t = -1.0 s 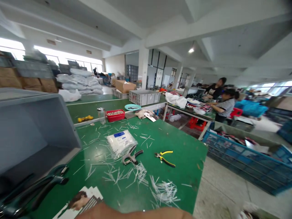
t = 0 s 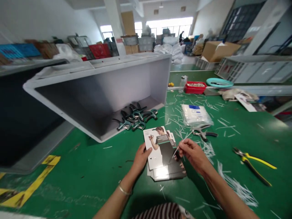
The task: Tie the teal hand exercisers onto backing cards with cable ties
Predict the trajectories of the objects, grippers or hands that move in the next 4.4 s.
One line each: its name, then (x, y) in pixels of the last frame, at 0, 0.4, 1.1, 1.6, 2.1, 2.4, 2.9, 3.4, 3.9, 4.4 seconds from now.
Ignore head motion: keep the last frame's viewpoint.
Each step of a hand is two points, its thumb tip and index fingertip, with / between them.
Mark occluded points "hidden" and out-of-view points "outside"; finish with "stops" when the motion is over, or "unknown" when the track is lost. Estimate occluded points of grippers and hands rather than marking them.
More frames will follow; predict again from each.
printed backing card: (158, 148) (147, 154) (148, 155) (149, 156) (149, 157) (149, 157) (147, 159) (152, 152) (154, 150) (159, 153)
white cable tie: (176, 151) (156, 138) (156, 144) (152, 148) (151, 150) (150, 153) hidden hidden hidden hidden
white cable tie: hidden hidden hidden hidden hidden hidden hidden (179, 123) (183, 120) (163, 137)
left hand: (153, 148)/(152, 143) (141, 150)/(142, 144) (144, 150)/(144, 151) (143, 165)/(147, 158) (145, 160)/(144, 164) (143, 158)/(140, 148) (141, 156)/(139, 148) (146, 147)/(148, 143) (140, 143)/(141, 139) (147, 140)/(149, 137)
right hand: (182, 144)/(184, 146) (156, 138)/(157, 140) (152, 146)/(151, 146) (150, 150)/(149, 152) (151, 150)/(148, 151) (152, 155)/(147, 153) (148, 157)/(147, 159) (180, 125)/(181, 127) (184, 119)/(184, 121) (161, 136)/(160, 136)

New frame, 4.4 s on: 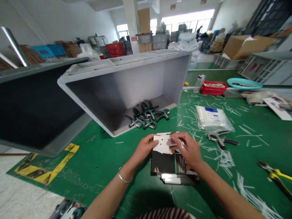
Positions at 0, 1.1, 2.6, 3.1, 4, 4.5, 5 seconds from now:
printed backing card: (171, 156) (175, 156) (169, 164) (168, 151) (171, 154) stops
teal hand exerciser: (164, 113) (164, 113) (164, 113) (155, 113) (168, 136) (170, 151) (167, 150)
white cable tie: (179, 140) (178, 129) (157, 144) (172, 162) (177, 167) (177, 167) hidden
left hand: (160, 141)/(161, 137) (160, 135)/(163, 137) (155, 146)/(155, 146) (162, 161)/(160, 158) (163, 140)/(162, 130) (167, 142)/(169, 141) unknown
right hand: (175, 138)/(173, 138) (170, 135)/(170, 135) (160, 150)/(160, 151) (160, 114)/(158, 113) (181, 139)/(176, 133) (178, 159)/(175, 157) (164, 144)/(165, 144)

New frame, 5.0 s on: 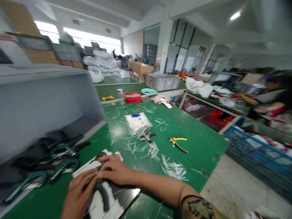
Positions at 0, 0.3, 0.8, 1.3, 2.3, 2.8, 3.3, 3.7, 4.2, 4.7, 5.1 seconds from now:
teal hand exerciser: (99, 184) (97, 184) (98, 185) (96, 187) (93, 184) (89, 187) (94, 183) (93, 182) (91, 183) (93, 181) (94, 180)
white cable tie: hidden hidden hidden hidden hidden (83, 211) (94, 202) (95, 196) (94, 203) (97, 199) (98, 196)
right hand: (90, 182)/(93, 180) (103, 178)/(105, 181) (103, 179)/(105, 181) (103, 175)/(102, 177) (106, 199)/(108, 201) (100, 199)/(98, 199) (107, 190)/(110, 193) (105, 189)/(109, 192) (101, 196)/(104, 194) (99, 197)/(102, 198) (97, 199)/(99, 197)

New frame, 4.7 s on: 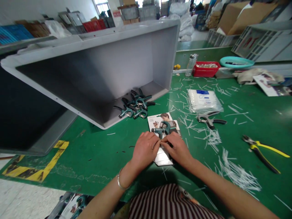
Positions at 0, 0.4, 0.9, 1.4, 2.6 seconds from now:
printed backing card: (161, 135) (161, 135) (167, 139) (158, 136) (155, 127)
teal hand exerciser: (162, 130) (162, 130) (165, 133) (158, 134) (154, 124)
white cable tie: (161, 142) (161, 142) (159, 144) (152, 143) (152, 135)
yellow-handled cutters: (259, 148) (259, 148) (259, 148) (256, 145) (172, 142)
left hand: (159, 141)/(159, 144) (163, 146)/(162, 144) (157, 148)/(155, 144) (153, 135)/(154, 131) (152, 127)/(150, 124)
right hand: (161, 143)/(162, 144) (160, 143)/(160, 142) (178, 142)/(176, 143) (259, 146)/(260, 146) (180, 146)/(172, 137)

